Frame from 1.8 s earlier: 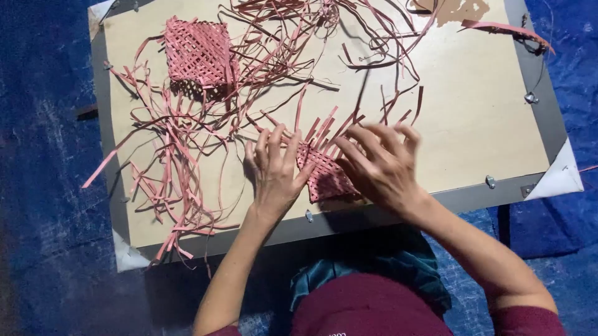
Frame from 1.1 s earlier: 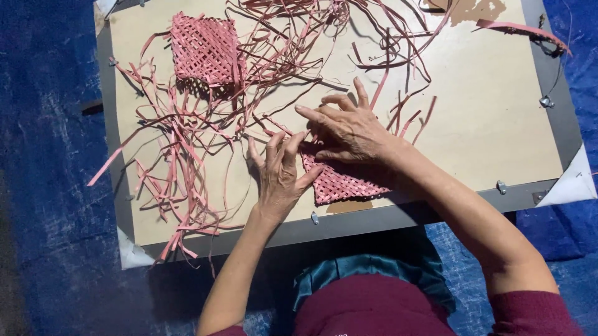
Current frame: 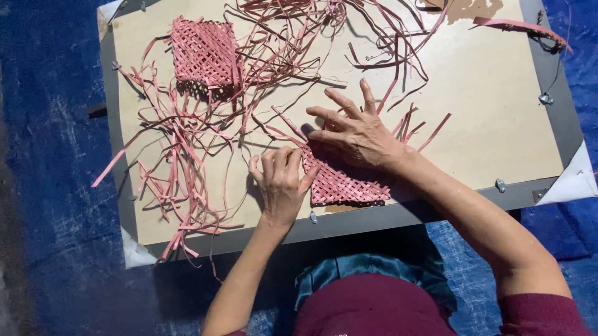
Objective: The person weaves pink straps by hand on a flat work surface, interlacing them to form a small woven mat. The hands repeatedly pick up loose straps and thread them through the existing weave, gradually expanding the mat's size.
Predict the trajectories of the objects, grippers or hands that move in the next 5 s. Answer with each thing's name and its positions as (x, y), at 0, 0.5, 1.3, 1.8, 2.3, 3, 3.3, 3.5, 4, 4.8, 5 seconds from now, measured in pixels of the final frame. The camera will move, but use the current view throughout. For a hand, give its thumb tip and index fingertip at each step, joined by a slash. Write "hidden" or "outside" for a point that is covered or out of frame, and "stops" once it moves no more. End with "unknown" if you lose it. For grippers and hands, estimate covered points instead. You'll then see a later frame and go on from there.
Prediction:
left hand: (319, 166)/(300, 153) (318, 166)/(303, 151) (311, 163)/(299, 154) (282, 135)/(285, 107) (273, 115)/(285, 105) (276, 124)/(281, 135) (297, 145)/(284, 137) (301, 151)/(291, 142) (307, 159)/(290, 142) (307, 152)/(305, 152) (307, 153)/(306, 153)
right hand: (322, 144)/(311, 135) (320, 144)/(310, 131) (333, 147)/(314, 142) (331, 147)/(316, 145) (331, 150)/(307, 150) (331, 149)/(306, 149) (331, 149)/(307, 150) (331, 149)/(313, 150) (330, 150)/(314, 149) (323, 159)/(314, 148) (311, 160)/(316, 146)

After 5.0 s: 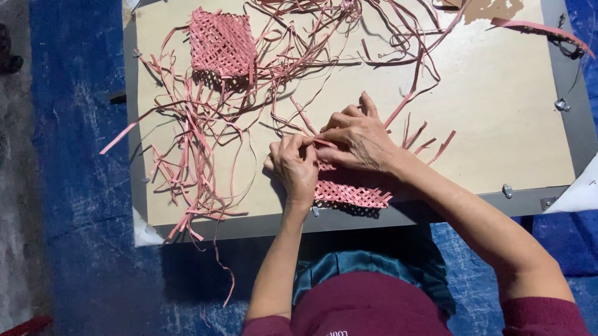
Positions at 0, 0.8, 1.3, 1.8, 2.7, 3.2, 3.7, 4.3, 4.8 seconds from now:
right hand: (316, 154)/(322, 141) (326, 134)/(328, 132) (324, 135)/(327, 132) (324, 138)/(329, 134) (325, 140)/(317, 130) (328, 140)/(330, 139) (326, 145)/(328, 142) (316, 140)/(329, 145) (324, 136)/(318, 126)

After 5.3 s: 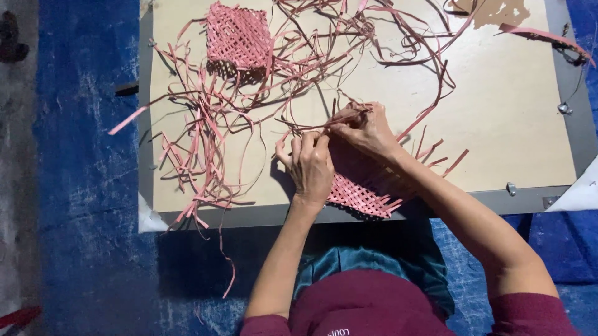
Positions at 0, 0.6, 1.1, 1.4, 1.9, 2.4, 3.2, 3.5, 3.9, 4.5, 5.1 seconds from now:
long thin loose pink strap: (344, 116) (343, 118) (348, 105) (351, 96) stops
left hand: (321, 147)/(326, 140) (322, 151)/(327, 142) (322, 142)/(326, 144) (323, 139)/(326, 140) (325, 154)/(325, 142) (330, 151)/(328, 145) (327, 157)/(344, 139) (335, 151)/(345, 141) (329, 148)/(338, 144) (332, 154)/(343, 145) (338, 168)/(346, 155)
right hand: (327, 128)/(327, 123) (338, 128)/(339, 125) (393, 29)/(431, 11) (432, 57)/(435, 61) (345, 154)/(332, 129) (342, 153)/(343, 142) (348, 153)/(345, 140) (346, 155)/(344, 140) (343, 156)/(341, 141) (348, 140)/(342, 127) (346, 145)/(341, 133)

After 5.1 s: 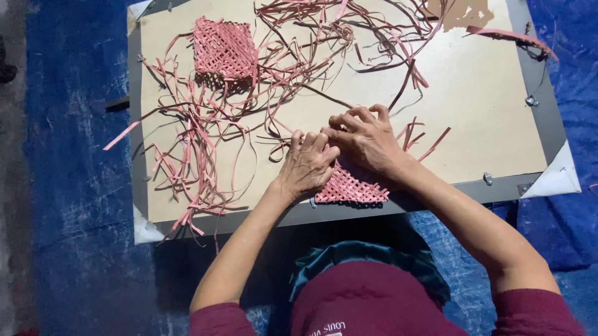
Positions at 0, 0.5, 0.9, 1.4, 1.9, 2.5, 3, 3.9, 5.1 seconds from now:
partly woven pink mat with loose strap ends: (348, 175) (348, 174) (346, 174) (348, 175) (349, 176) (347, 174) (343, 174) (356, 171) (360, 172)
left hand: (326, 167)/(333, 154) (350, 190)/(339, 163) (352, 191)/(336, 167) (359, 215)/(354, 171) (361, 211)/(358, 172) (370, 207)/(362, 181) (298, 156)/(297, 135) (326, 119)/(306, 108) (330, 135)/(327, 135)
right hand: (330, 144)/(325, 134) (333, 143)/(328, 132) (331, 145)/(326, 133) (330, 142)/(329, 134) (331, 145)/(329, 134) (331, 142)/(327, 134) (331, 141)/(328, 133) (355, 133)/(344, 123) (357, 139)/(345, 134)

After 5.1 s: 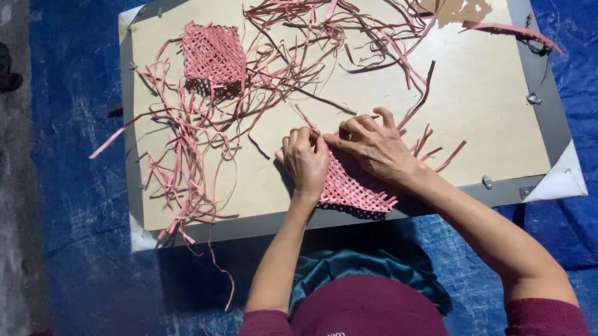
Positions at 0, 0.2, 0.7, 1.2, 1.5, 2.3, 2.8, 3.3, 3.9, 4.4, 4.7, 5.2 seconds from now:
left hand: (320, 140)/(316, 140) (321, 141)/(317, 143) (319, 144)/(320, 144) (314, 149)/(320, 139) (313, 151)/(320, 143) (324, 136)/(320, 129) (322, 136)/(322, 138) (313, 145)/(312, 149) (322, 152)/(315, 148) (320, 150)/(312, 149) (320, 152)/(311, 153) (321, 155)/(312, 153)
right hand: (346, 145)/(333, 140) (342, 144)/(330, 138) (342, 142)/(325, 130) (345, 141)/(326, 136) (351, 139)/(327, 137) (354, 140)/(331, 135) (356, 145)/(332, 139) (345, 149)/(334, 146) (344, 152)/(328, 148) (344, 149)/(329, 145) (346, 153)/(337, 154) (349, 130)/(330, 120)

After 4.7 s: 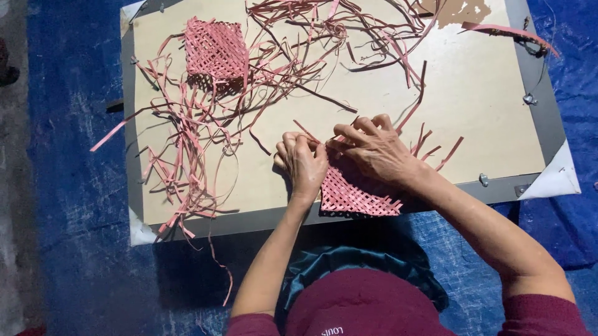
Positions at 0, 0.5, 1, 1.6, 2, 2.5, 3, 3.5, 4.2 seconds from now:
right hand: (348, 149)/(339, 150) (352, 126)/(333, 116) (314, 134)/(323, 131) (328, 138)/(330, 134) (332, 141)/(333, 140) (334, 141)/(332, 141) (329, 150)/(331, 152) (338, 153)/(338, 160) (339, 157)/(336, 161)

